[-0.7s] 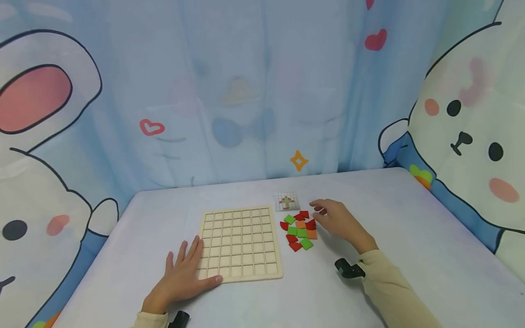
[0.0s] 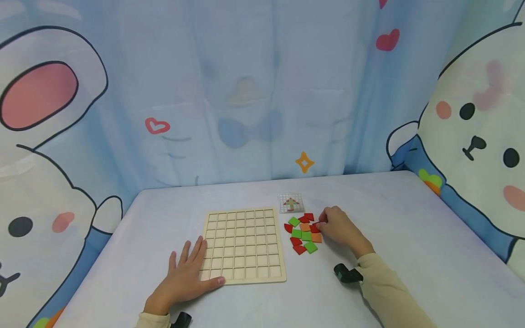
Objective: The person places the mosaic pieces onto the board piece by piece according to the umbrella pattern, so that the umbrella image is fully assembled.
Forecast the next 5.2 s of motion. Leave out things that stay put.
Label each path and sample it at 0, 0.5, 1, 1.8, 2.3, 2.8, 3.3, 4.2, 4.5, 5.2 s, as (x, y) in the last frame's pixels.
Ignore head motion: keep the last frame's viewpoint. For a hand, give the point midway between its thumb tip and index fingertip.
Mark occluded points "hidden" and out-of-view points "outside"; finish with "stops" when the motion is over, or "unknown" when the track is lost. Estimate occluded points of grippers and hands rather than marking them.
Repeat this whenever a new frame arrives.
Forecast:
red triangle tile: (317, 224) (317, 222) (308, 214) (259, 214) (243, 219) (239, 222) stops
right hand: (331, 223) (332, 219) (321, 211) (275, 210) (260, 214) (257, 217) (257, 219) (268, 210) (294, 199) (323, 210)

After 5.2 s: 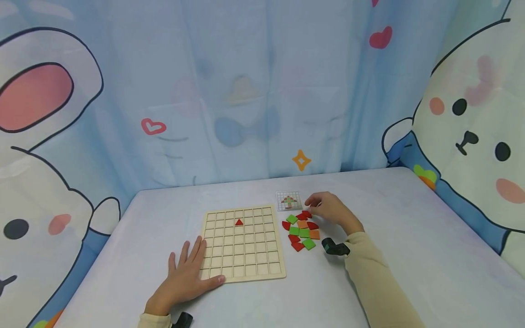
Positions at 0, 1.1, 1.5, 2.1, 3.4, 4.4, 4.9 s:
red quarter-circle tile: (307, 213) (309, 209) (300, 207) (269, 217) (228, 230) stops
right hand: (320, 207) (320, 207) (314, 202) (283, 211) (244, 225) (261, 210) (291, 202)

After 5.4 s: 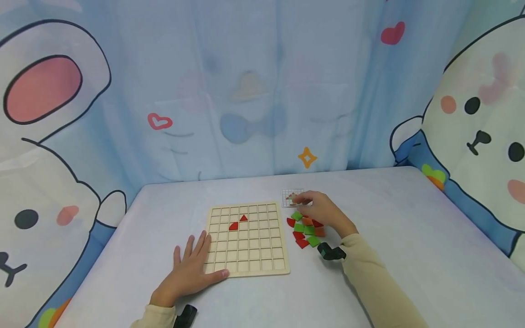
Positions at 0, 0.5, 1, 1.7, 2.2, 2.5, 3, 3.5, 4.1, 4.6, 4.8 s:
green square tile: (296, 216) (295, 215) (296, 215) (281, 210) (257, 214) (250, 219) (245, 224) stops
right hand: (308, 204) (309, 214) (311, 212) (296, 205) (274, 210) (267, 214) (261, 219) (260, 220) (267, 215) (295, 200) (306, 199)

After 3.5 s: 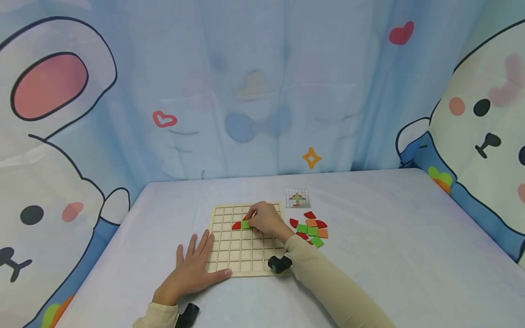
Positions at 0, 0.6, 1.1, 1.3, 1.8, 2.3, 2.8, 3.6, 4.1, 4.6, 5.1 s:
red quarter-circle tile: (309, 215) (309, 215) (309, 215) (309, 215) (310, 215) (308, 213) (310, 210) (288, 205) (270, 213) (259, 219) (256, 224)
right hand: (263, 220) (270, 215) (299, 201) (309, 200) (319, 213) (319, 214) (322, 206) (302, 201) (285, 211) (275, 217) (273, 221)

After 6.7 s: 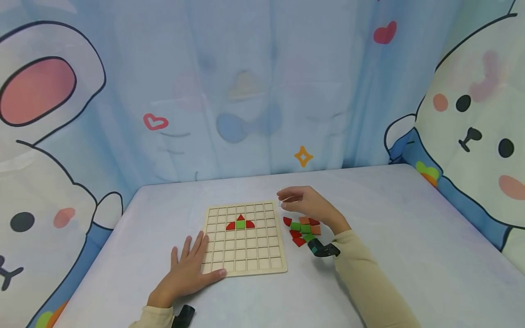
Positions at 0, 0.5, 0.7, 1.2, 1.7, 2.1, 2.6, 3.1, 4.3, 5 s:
red quarter-circle tile: (287, 221) (287, 221) (287, 221) (287, 221) (286, 219) (288, 217) (281, 215) (268, 215) (219, 233) (219, 236)
right hand: (294, 200) (312, 203) (311, 207) (300, 216) (299, 219) (300, 216) (295, 211) (284, 212) (237, 228) (237, 230)

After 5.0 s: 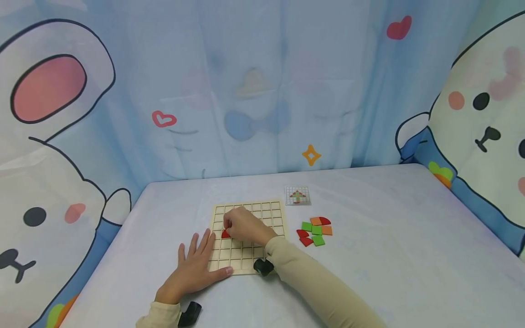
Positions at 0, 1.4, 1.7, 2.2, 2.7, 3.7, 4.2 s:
green square tile: (306, 226) (306, 226) (306, 226) (306, 226) (306, 225) (300, 214) (286, 216)
right hand: (244, 229) (290, 210) (314, 201) (321, 213) (318, 226) (315, 211) (302, 211)

